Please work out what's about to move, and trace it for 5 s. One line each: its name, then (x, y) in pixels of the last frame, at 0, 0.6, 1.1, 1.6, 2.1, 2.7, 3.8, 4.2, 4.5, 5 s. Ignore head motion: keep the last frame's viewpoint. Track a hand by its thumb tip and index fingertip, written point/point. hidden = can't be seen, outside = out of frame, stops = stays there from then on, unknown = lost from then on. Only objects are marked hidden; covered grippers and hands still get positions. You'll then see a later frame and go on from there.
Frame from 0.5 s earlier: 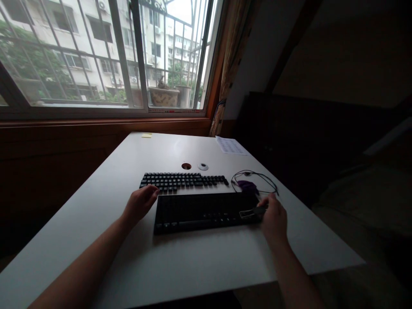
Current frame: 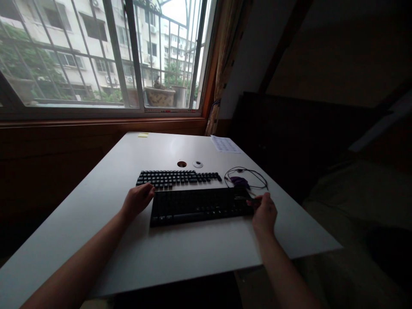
wire keycap puller: (254, 200) (247, 206) (216, 195) (208, 194) (205, 196) (209, 198) (195, 190) (181, 190) (180, 192) (181, 197)
black keycap: hidden hidden hidden hidden hidden (202, 207) (184, 198) (169, 197) stops
left hand: (153, 190)/(151, 195) (156, 198)/(158, 199) (152, 202)/(147, 205) (154, 202)/(149, 206) (154, 202)/(148, 206) (153, 203)/(148, 206) (162, 202)/(164, 197) (164, 204)/(166, 194) (166, 204)/(166, 198) (165, 198)/(164, 195)
right hand: (267, 193)/(257, 198) (258, 196)/(249, 205) (212, 190)/(217, 201) (202, 191)/(208, 202) (200, 193)/(205, 205) (201, 195)/(204, 205) (191, 184)/(197, 197) (175, 185)/(179, 198) (177, 186)/(179, 200) (173, 196)/(174, 204)

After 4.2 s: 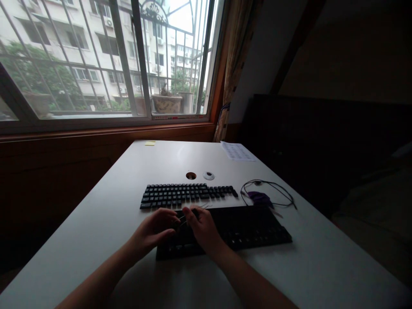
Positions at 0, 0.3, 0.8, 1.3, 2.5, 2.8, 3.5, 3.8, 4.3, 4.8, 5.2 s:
wire keycap puller: (192, 214) (191, 216) (193, 225) (192, 224) (190, 233) (186, 239) (187, 207) (186, 206) (195, 205) (193, 211) (192, 213)
black keycap: (178, 223) (177, 226) (176, 224) (176, 223) (174, 220) (174, 224) (185, 203) stops
left hand: (173, 232)/(174, 217) (174, 231)/(175, 223) (173, 224)/(172, 218) (174, 226)/(174, 220) (171, 221)/(170, 209) (174, 225)/(172, 217) (157, 206)/(158, 210) stops
right hand: (185, 209)/(190, 224) (187, 210)/(190, 225) (183, 224)/(184, 232) (182, 224)/(184, 231) (183, 223)/(178, 219) (176, 231)/(172, 223) (189, 206)/(185, 205) (187, 206)/(184, 204) (193, 201)/(190, 201) (189, 206)/(185, 202) (189, 207)/(185, 205)

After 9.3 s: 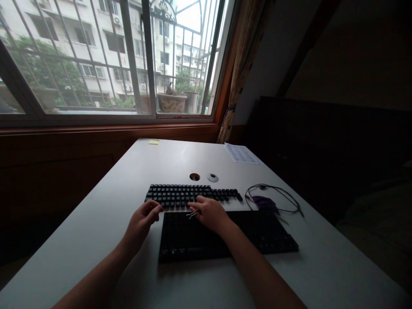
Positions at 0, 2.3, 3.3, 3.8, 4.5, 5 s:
wire keycap puller: (195, 213) (198, 211) (198, 211) (200, 209) (219, 219) (236, 228)
right hand: (192, 208)/(188, 205) (194, 204)/(192, 205) (195, 205)/(192, 205) (197, 203)/(194, 204) (213, 186)/(208, 197) (229, 223)/(233, 229)

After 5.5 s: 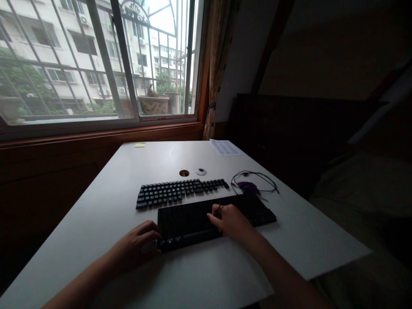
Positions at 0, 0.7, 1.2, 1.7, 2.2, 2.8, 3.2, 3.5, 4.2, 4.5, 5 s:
wire keycap puller: (218, 212) (222, 207) (179, 212) (169, 218) (172, 219) (173, 230) (171, 237) stops
black keycap: hidden (214, 219) (169, 219) (154, 227) (153, 225) (153, 230) stops
left hand: (157, 249)/(161, 242) (157, 249)/(161, 242) (155, 235)/(159, 225) (152, 231)/(153, 224) (149, 227)/(152, 221) (147, 232)/(148, 222) (150, 235)/(150, 231) (151, 236)/(152, 229) (150, 232)/(151, 226) (151, 231)/(152, 228) (152, 229)/(155, 230)
right hand: (209, 215)/(214, 220) (214, 204)/(219, 211) (178, 206)/(178, 211) (162, 215)/(162, 219) (168, 214)/(166, 221) (167, 221)/(161, 220) (156, 237)/(155, 227) stops

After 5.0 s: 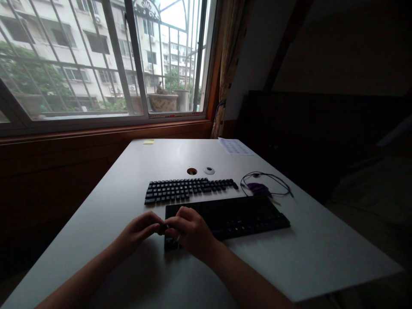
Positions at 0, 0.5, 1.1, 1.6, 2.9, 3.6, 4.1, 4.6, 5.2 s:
wire keycap puller: (179, 236) (177, 238) (178, 238) (178, 239) (196, 220) hidden hidden hidden (202, 199)
black keycap: (162, 228) (164, 230) (163, 229) (163, 228) (179, 210) (180, 214) (181, 214) (179, 215) (195, 195)
left hand: (160, 225)/(163, 226) (159, 230)/(165, 229) (160, 230)/(165, 230) (160, 227)/(165, 231) (178, 214)/(179, 209) (176, 220)/(174, 214) (176, 217)/(179, 214) (176, 215)/(174, 210) (171, 209)/(170, 213)
right hand: (167, 232)/(165, 224) (163, 235)/(167, 226) (166, 233)/(166, 225) (166, 233)/(167, 224) (185, 211)/(180, 207) (184, 218)/(181, 211) (182, 220)/(185, 215) (182, 220)/(182, 213) (198, 199)/(196, 196)

